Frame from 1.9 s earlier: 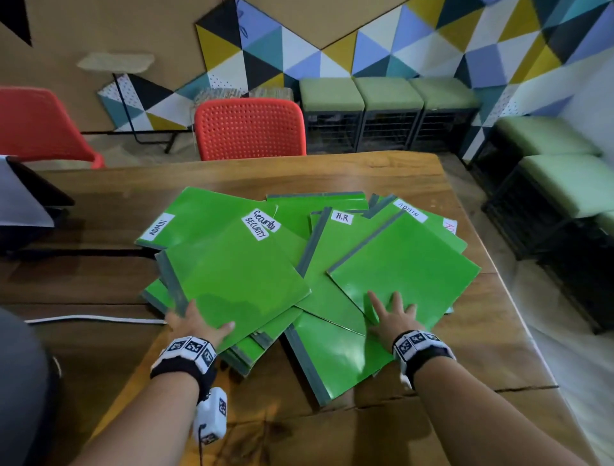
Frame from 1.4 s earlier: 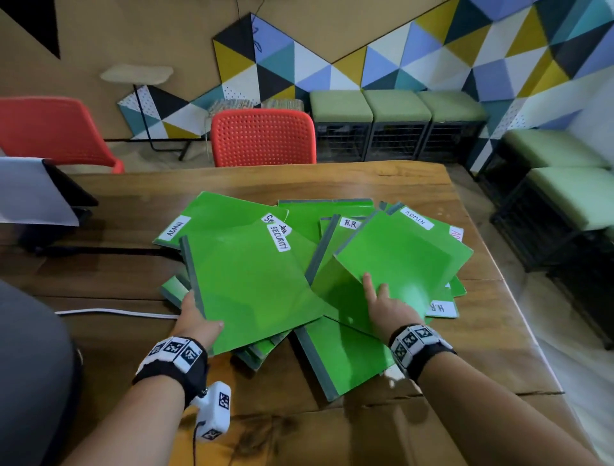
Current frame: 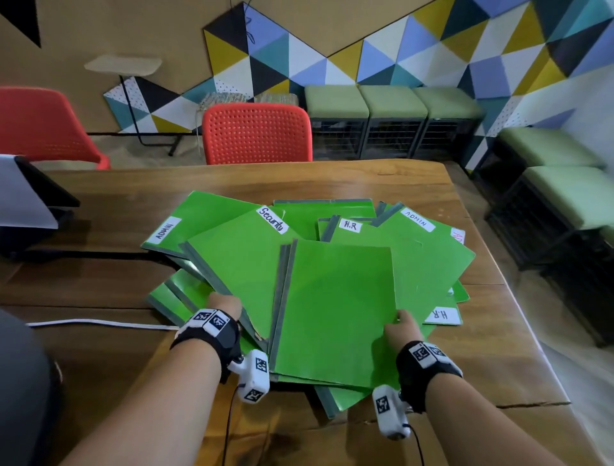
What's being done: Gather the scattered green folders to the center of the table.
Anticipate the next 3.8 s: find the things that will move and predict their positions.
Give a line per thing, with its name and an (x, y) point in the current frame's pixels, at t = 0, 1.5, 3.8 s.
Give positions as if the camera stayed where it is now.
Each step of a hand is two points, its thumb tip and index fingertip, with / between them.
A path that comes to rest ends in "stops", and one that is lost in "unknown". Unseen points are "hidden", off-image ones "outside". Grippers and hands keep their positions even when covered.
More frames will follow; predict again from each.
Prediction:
plain green folder: (336, 312) (295, 319) (310, 415)
green folder labeled H.R: (360, 235) (378, 301) (318, 299)
green folder with torn label: (192, 293) (192, 293) (149, 319)
left hand: (234, 302)/(237, 304) (247, 324)/(229, 319) (71, 379)/(44, 364)
right hand: (392, 332)/(395, 315) (403, 328)/(431, 323) (389, 319)/(388, 297)

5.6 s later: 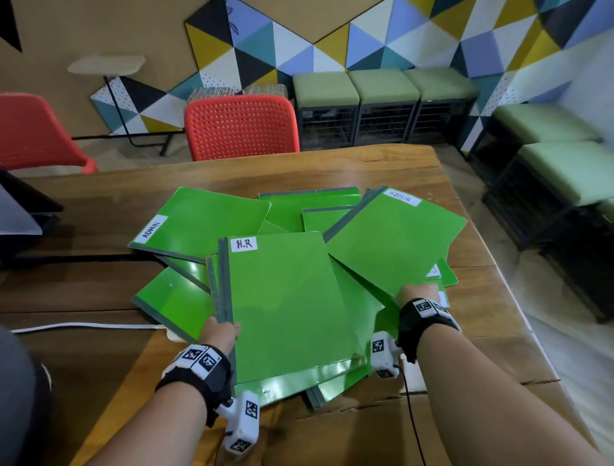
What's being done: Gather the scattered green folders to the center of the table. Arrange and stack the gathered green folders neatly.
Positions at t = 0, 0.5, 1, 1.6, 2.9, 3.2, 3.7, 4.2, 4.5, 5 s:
plain green folder: (297, 381) (278, 387) hidden hidden hidden hidden hidden hidden hidden hidden
green folder labeled H.R: (288, 306) (263, 321) hidden hidden hidden hidden hidden hidden hidden hidden
green folder labeled ADMIN: hidden (323, 257) (279, 309) (246, 321) hidden hidden hidden hidden hidden hidden
green folder labeled H.R: hidden hidden (359, 289) (360, 238) (262, 349) (266, 347) (278, 465) (239, 463) (230, 449) (234, 445)
left hand: (236, 332)/(216, 326) (218, 333)/(194, 329) (219, 345)/(189, 330) (185, 350)/(175, 341) (192, 420)/(167, 365) (189, 428)/(178, 386) outside outside outside (202, 343)/(179, 319)

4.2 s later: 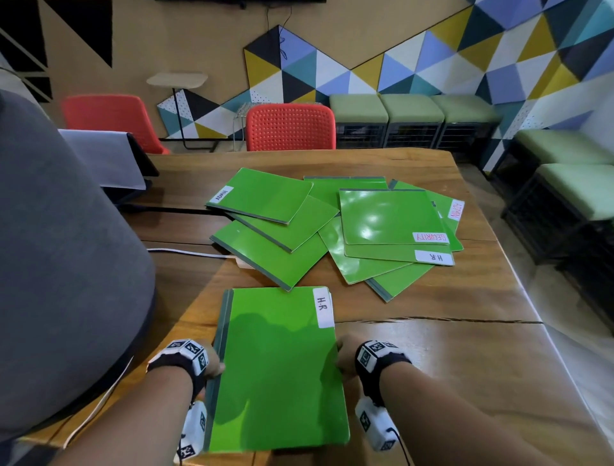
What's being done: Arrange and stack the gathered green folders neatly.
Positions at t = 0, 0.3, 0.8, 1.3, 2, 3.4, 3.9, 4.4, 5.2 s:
green folder labeled H.R: (278, 367) (272, 356) (280, 341) stops
green folder labeled ADMIN: (261, 196) (261, 196) (261, 196) (261, 196) (262, 218) (302, 246) (327, 274) (321, 256) (304, 257)
plain green folder: (297, 226) (297, 226) (297, 226) (305, 217) (314, 230) (237, 232) (243, 226) (249, 221) (346, 291)
green folder with red SECURITY label: (391, 217) (391, 217) (391, 217) (391, 217) (395, 234) (408, 237) (408, 237) (408, 237) (374, 227)
green folder labeled H.R: (391, 253) (391, 253) (391, 253) (399, 247) (417, 263) (386, 210) stops
left hand: (227, 355)/(204, 354) (220, 348)/(205, 347) (266, 260)/(249, 247) (296, 237)/(276, 217) (306, 269)/(296, 247) (266, 253)/(259, 244) unknown
right hand: (336, 367)/(337, 368) (331, 347)/(333, 347) (369, 274)/(371, 268) (350, 258)/(364, 233) (355, 280)/(360, 262) (359, 237)/(355, 237) (378, 271)/(378, 266) (377, 253)/(372, 246) (375, 271)/(360, 253)

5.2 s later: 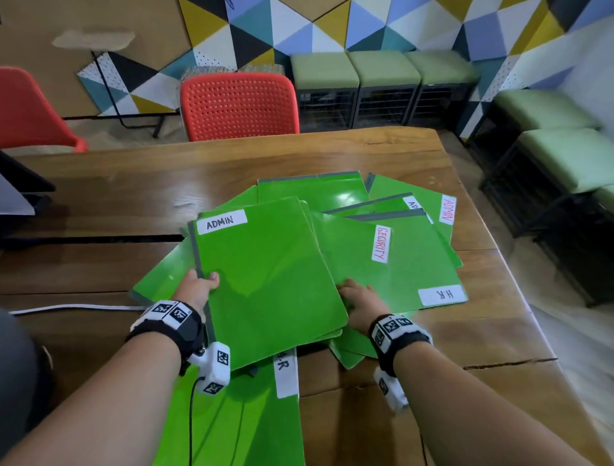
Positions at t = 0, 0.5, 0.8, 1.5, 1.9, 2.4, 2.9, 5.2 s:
green folder labeled ADMIN: (269, 281) (309, 286) (315, 287) (313, 230) (310, 236) (291, 252) (305, 250) outside
green folder with red SECURITY label: (353, 259) (366, 256) (369, 250) (362, 149) (341, 145) (303, 163) (335, 148) hidden
green folder labeled H.R: (417, 261) (417, 261) (407, 264) (405, 158) (401, 217) (363, 219) (406, 205) hidden
plain green folder: (313, 294) (313, 294) (313, 294) (313, 294) (313, 294) (373, 286) (410, 222) hidden
left hand: (217, 273)/(201, 272) (268, 266)/(246, 258) (273, 271)/(250, 258) (261, 227)/(265, 223) (252, 224)/(255, 212) (243, 239)/(241, 241) (250, 241)/(252, 226) outside
right hand: (357, 312)/(336, 286) (376, 292)/(372, 262) (409, 285)/(443, 277) (449, 208)/(432, 178) (433, 194)/(419, 178) (403, 282)/(428, 268) (427, 184)/(414, 172) (300, 461)/outside

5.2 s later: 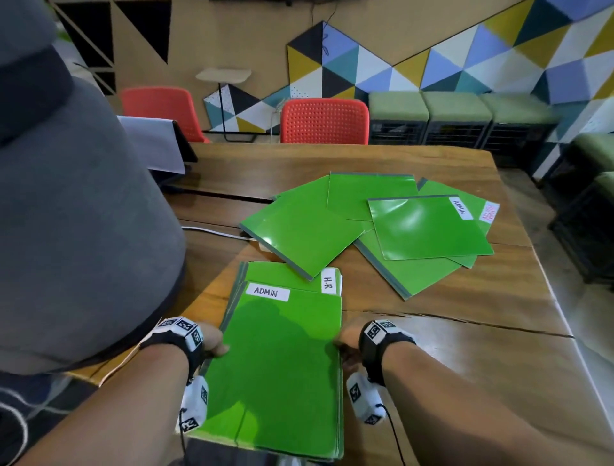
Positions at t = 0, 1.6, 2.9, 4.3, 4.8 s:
green folder labeled ADMIN: (276, 365) (291, 321) stops
green folder labeled ADMIN: (427, 228) (427, 227) (386, 259) (389, 204) hidden
plain green folder: (302, 231) (304, 220) (316, 187) (394, 247) (391, 236)
green folder marked A: (309, 190) (309, 190) hidden (315, 212) (316, 220)
left hand: (225, 332)/(208, 339) (295, 246)/(277, 245) (280, 196)/(267, 181) (335, 248)/(340, 233) (324, 236)/(298, 216)
right hand: (334, 341)/(335, 348) (396, 262)/(411, 247) (407, 272)/(414, 266) (430, 260)/(440, 256) (431, 247)/(441, 240)

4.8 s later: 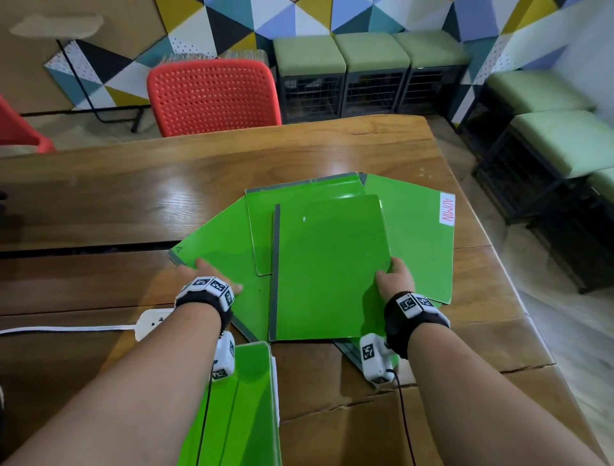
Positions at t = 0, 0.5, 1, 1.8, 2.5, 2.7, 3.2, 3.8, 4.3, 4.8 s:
plain green folder: (331, 269) (325, 263) (299, 236) (287, 257) (286, 251) (282, 253) (310, 240) (299, 258) (311, 258) (345, 295)
green folder marked A: (225, 259) (202, 246) (177, 228) (288, 341) (287, 336) (285, 338) hidden hidden hidden hidden
plain green folder: (297, 197) (297, 197) (327, 206) (363, 218) (359, 215) (358, 216) (392, 222) hidden hidden hidden
green folder with red ADMIN label: (414, 235) (414, 235) (414, 235) (414, 235) (414, 235) (414, 235) (414, 235) (401, 234) (391, 221) (373, 221)
left hand: (239, 289)/(196, 264) (166, 258)/(141, 220) (127, 225)/(123, 181) (245, 249)/(218, 233) (245, 226)/(217, 231) (239, 228)/(209, 232) (263, 212)/(242, 216) (257, 245)/(225, 240) (267, 253)/(248, 253) (313, 296)/(303, 302)
right hand: (382, 275)/(392, 259) (384, 273)/(390, 254) (368, 263)/(380, 242) (385, 255)/(393, 245) (364, 247)/(390, 234) (372, 254)/(390, 247) (395, 206)/(387, 185) (413, 273)/(441, 259) (430, 248)/(416, 225) (394, 272)/(406, 261)

